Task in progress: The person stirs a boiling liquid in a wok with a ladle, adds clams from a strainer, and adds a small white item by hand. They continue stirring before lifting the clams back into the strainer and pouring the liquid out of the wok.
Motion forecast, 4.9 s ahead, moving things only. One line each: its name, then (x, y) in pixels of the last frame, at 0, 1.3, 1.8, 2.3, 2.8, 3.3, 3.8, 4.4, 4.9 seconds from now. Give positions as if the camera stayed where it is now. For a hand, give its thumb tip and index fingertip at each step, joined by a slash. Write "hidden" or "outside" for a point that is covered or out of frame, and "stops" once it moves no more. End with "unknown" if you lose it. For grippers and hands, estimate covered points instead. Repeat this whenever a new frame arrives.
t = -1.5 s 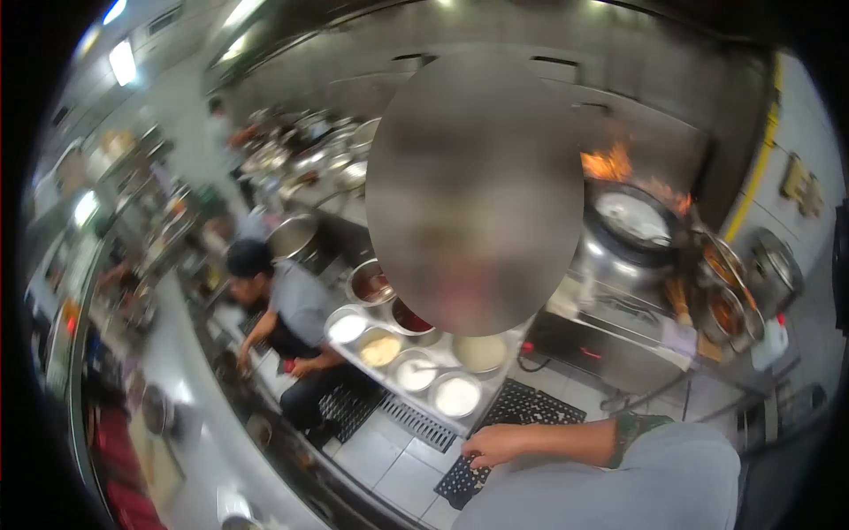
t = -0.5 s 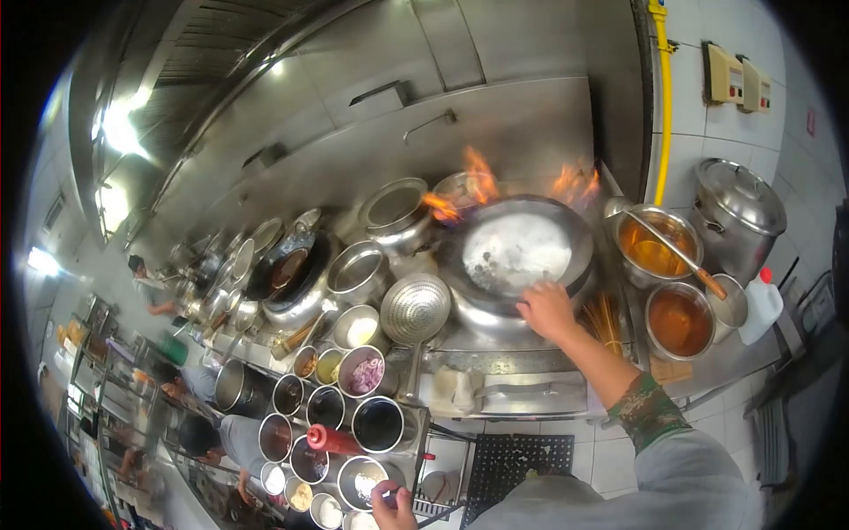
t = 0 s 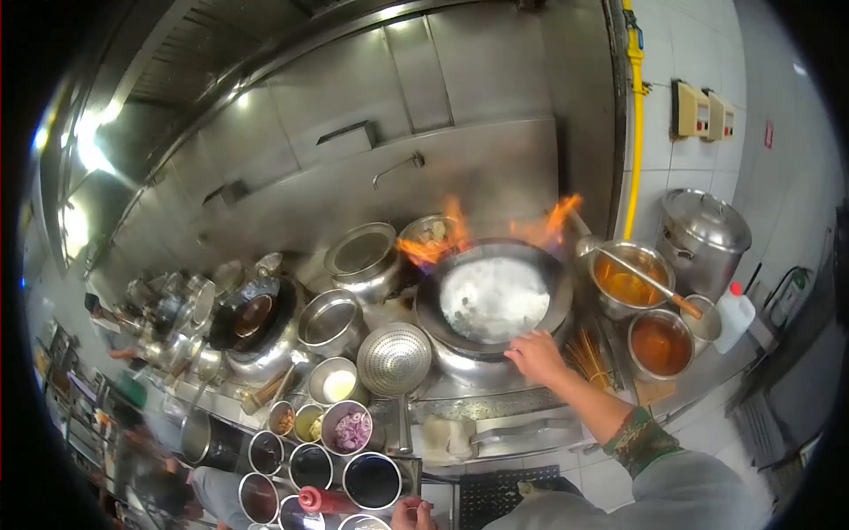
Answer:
left hand: (422, 504)/(419, 502) (533, 465)/(524, 457) (540, 458)/(525, 448) (532, 454)/(517, 448) (529, 445)/(515, 442) stops
right hand: (508, 354)/(516, 353) (538, 339)/(532, 326) (610, 310)/(606, 300) (602, 314)/(598, 305) (609, 317)/(605, 312) (613, 316)/(610, 312) stops

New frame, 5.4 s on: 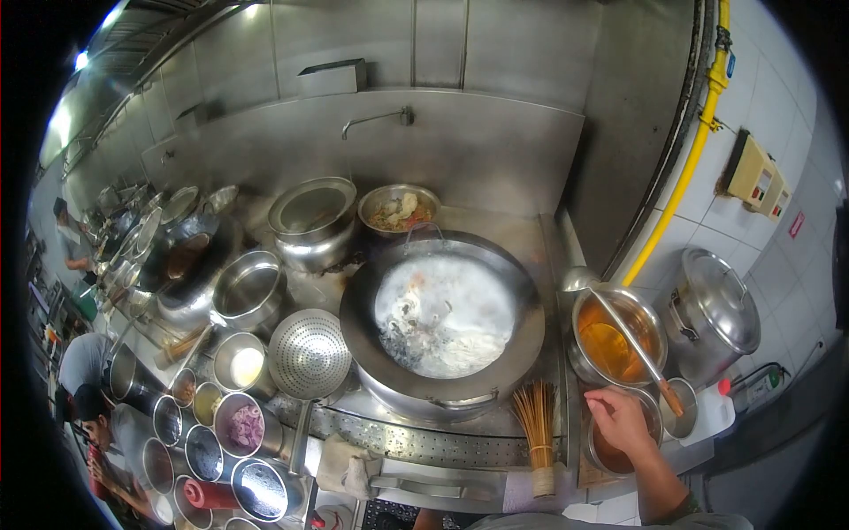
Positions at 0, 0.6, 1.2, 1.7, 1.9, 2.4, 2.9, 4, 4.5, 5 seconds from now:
long steel ladle with wooden handle: (622, 327) (622, 327) (622, 327) (622, 327) (622, 327) (622, 327) (488, 318) (490, 364) (488, 365) (414, 362)
left hand: (448, 479)/(436, 476) (449, 480)/(437, 478) (449, 481)/(438, 481) (449, 482)/(438, 484) (447, 486)/(437, 488) (402, 524)/outside outside/(401, 528) (355, 505)/(354, 480) stops
right hand: (594, 403)/(591, 397) (593, 403)/(590, 397) (593, 404)/(589, 398) (607, 393)/(607, 387) (648, 380)/(656, 359) (632, 384)/(628, 361) (524, 371)/(519, 353) (517, 453)/(523, 419) (526, 439)/(522, 413) (469, 452)/(464, 415)

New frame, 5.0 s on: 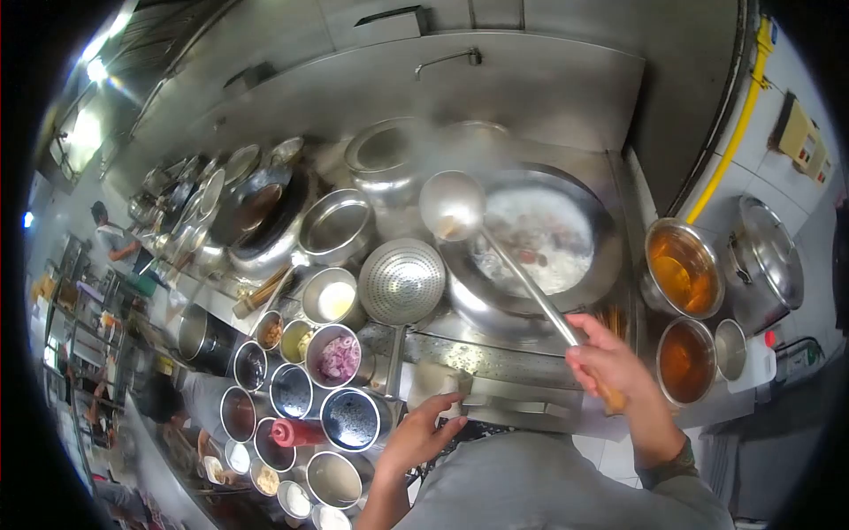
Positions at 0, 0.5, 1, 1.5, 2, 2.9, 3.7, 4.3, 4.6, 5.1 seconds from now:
long steel ladle with wooden handle: (520, 276) (547, 268) (554, 280) (507, 265) (536, 258) (606, 301) (529, 287) (565, 300) (562, 290) (588, 236)
left hand: (466, 420)/(459, 394) (447, 419)/(441, 395) (453, 409)/(449, 385) (450, 409)/(445, 384) (444, 416)/(440, 392) (464, 414)/(458, 390) (461, 413)/(456, 389) (448, 413)/(442, 391) (455, 412)/(450, 388) (445, 420)/(437, 399)
right hand: (572, 354)/(564, 322) (577, 352)/(581, 321) (598, 342)/(591, 322) (563, 354)/(556, 321) (577, 351)/(577, 316) (655, 386)/(651, 352) (603, 385)/(594, 348) (626, 391)/(623, 351) (620, 385)/(617, 347) (614, 314)/(618, 284)

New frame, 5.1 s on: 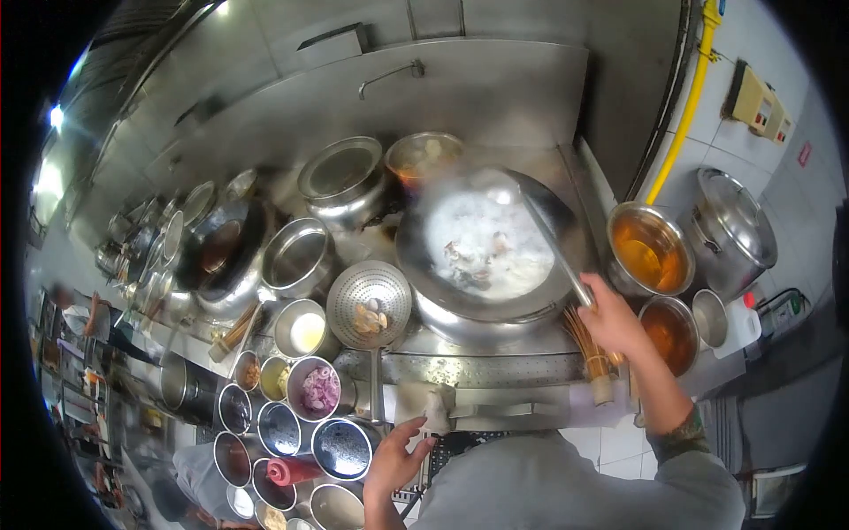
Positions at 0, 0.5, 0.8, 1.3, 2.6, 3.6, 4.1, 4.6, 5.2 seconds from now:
long steel ladle with wooden handle: (547, 238) (548, 271) (552, 275) (560, 264) (497, 260) (512, 277) (494, 254) (516, 254) (529, 273)
left hand: (434, 439)/(423, 420) (442, 437)/(431, 419) (449, 433)/(438, 414) (449, 432)/(438, 413) (433, 435)/(421, 413) (436, 439)/(425, 417) (425, 440)/(413, 418) (420, 429)/(409, 407) (434, 421)/(425, 400)
right hand: (584, 310)/(583, 280) (579, 312)/(571, 295) (591, 337)/(585, 311) (598, 338)/(595, 309) (550, 343)/(543, 309) (573, 348)/(562, 322) (537, 325)/(535, 292) (551, 301)/(548, 281) (581, 331)/(571, 310)

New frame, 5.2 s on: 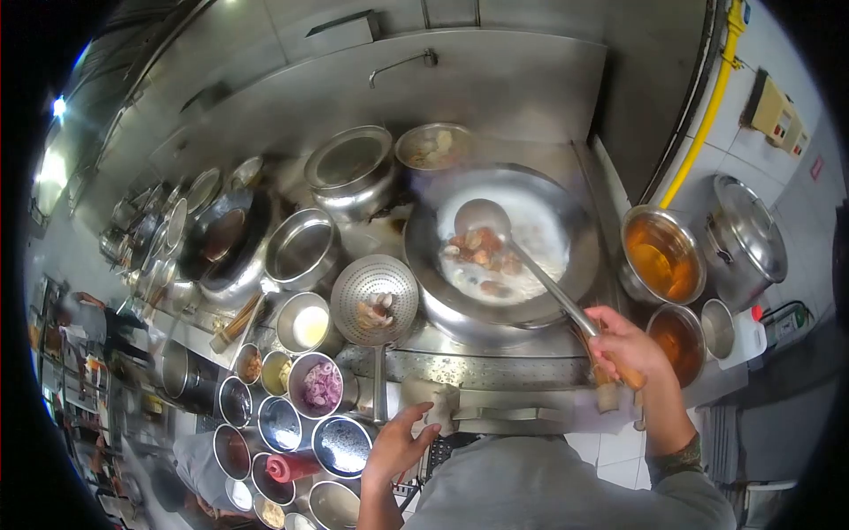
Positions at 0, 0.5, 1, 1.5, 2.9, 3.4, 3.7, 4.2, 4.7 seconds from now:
long steel ladle with wooden handle: (543, 280) (545, 261) (546, 273) (550, 286) (552, 300) (483, 267) (532, 237) (518, 308) (527, 308)
left hand: (438, 426)/(429, 405) (443, 430)/(432, 408) (434, 437)/(423, 416) (441, 430)/(430, 408) (433, 421)/(423, 400) (431, 426)/(420, 405) (410, 439)/(400, 418) (403, 435)/(396, 411) (398, 438)/(392, 415)
right hand: (593, 342)/(583, 320) (583, 333)/(581, 301) (593, 334)/(586, 310) (612, 341)/(598, 323) (623, 374)/(612, 346) (562, 365)/(553, 329) (568, 314)/(568, 281) (587, 388)/(582, 355) (574, 400)/(577, 364)

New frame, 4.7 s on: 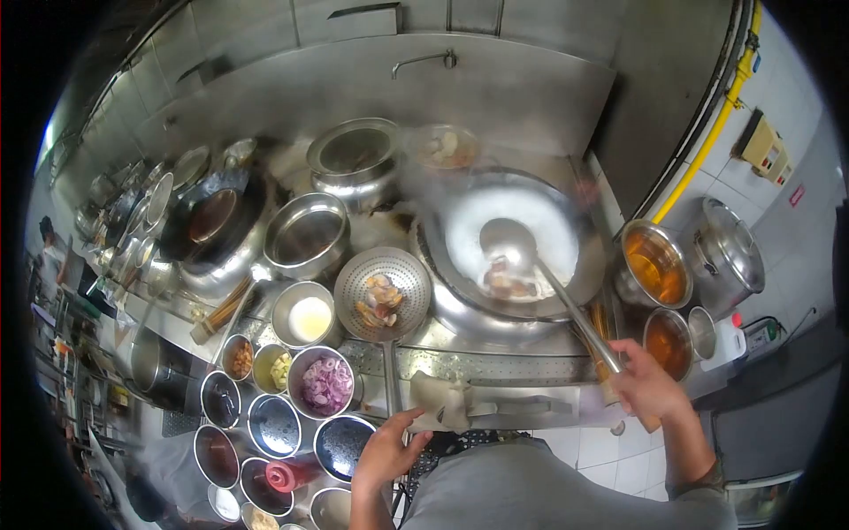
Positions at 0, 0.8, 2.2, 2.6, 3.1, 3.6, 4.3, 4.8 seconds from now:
long steel ladle with wooden handle: (564, 299) (535, 308) (580, 276) (592, 273) (589, 271) (566, 289) (564, 284) (569, 317)
left hand: (432, 434)/(421, 411) (426, 442)/(416, 418) (401, 411)/(382, 395) (594, 321)/(583, 307) (578, 319)/(560, 326) (565, 325)/(553, 325) (558, 323)/(550, 320) (560, 351)/(559, 331)
right hand: (611, 382)/(608, 351) (603, 379)/(587, 356) (624, 321)/(609, 309) (628, 333)/(617, 313) (614, 323)/(603, 304) (607, 341)/(593, 320) (619, 351)/(608, 322) (637, 365)/(614, 352)

